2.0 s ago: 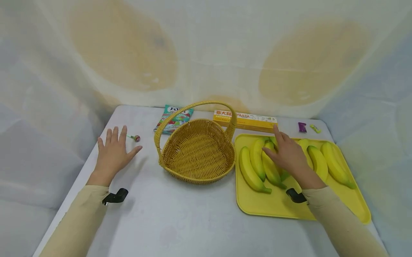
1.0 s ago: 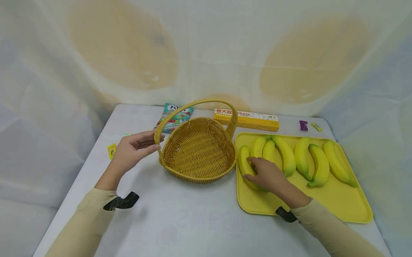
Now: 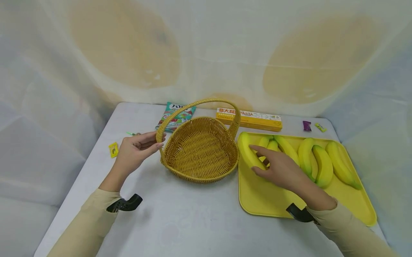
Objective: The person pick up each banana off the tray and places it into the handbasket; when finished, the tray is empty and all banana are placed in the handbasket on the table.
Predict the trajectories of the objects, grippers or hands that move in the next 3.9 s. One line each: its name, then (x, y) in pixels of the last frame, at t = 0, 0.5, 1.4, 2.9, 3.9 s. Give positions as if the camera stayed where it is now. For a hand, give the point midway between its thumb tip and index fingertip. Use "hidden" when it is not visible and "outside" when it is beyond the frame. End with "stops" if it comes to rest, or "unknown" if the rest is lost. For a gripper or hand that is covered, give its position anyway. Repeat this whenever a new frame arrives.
yellow banana: (250, 155) (215, 146) (185, 161) stops
yellow banana: (263, 142) (263, 142) (263, 142) (257, 154) (209, 146)
right hand: (251, 158) (216, 146) (185, 157) (257, 148) (210, 147)

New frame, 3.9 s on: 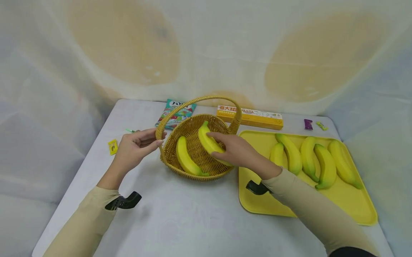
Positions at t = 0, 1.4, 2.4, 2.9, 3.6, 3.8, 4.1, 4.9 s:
yellow banana: (209, 144) (197, 155) stops
yellow banana: (276, 156) (276, 156) (246, 154) (210, 140) (204, 146) (204, 146) (208, 149) (208, 149)
right hand: (210, 145) (254, 151) (248, 155) (210, 138) (205, 147) (206, 147) (214, 147) (291, 150)

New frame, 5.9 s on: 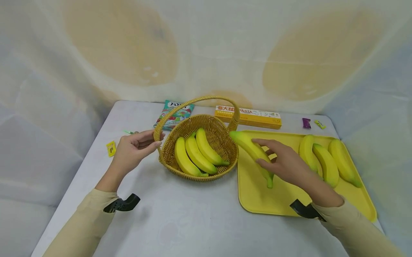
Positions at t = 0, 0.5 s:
yellow banana: (256, 152) (217, 138)
right hand: (256, 151) (217, 137)

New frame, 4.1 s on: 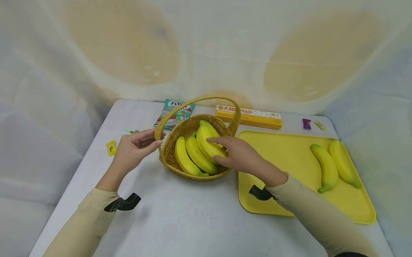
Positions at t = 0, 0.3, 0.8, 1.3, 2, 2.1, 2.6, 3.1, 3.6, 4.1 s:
yellow banana: (207, 146) (192, 151) (180, 156) stops
yellow banana: (329, 168) (329, 168) (329, 168) (329, 168) (329, 168) (328, 158) (325, 163) (295, 158) (241, 151) (205, 145)
right hand: (211, 150) (190, 151) (178, 156) (205, 155) (312, 152) (321, 154) (324, 162) (286, 157) (235, 149) (202, 144)

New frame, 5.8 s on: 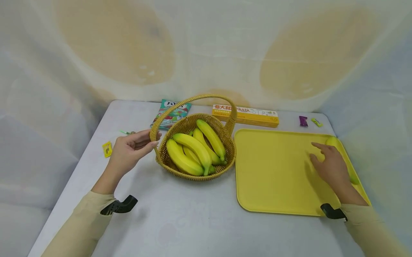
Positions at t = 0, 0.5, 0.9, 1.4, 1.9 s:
yellow banana: (341, 153) (333, 153) (315, 151) (263, 152) (216, 142)
right hand: (312, 149) (335, 155) (314, 152) (266, 155) (218, 145)

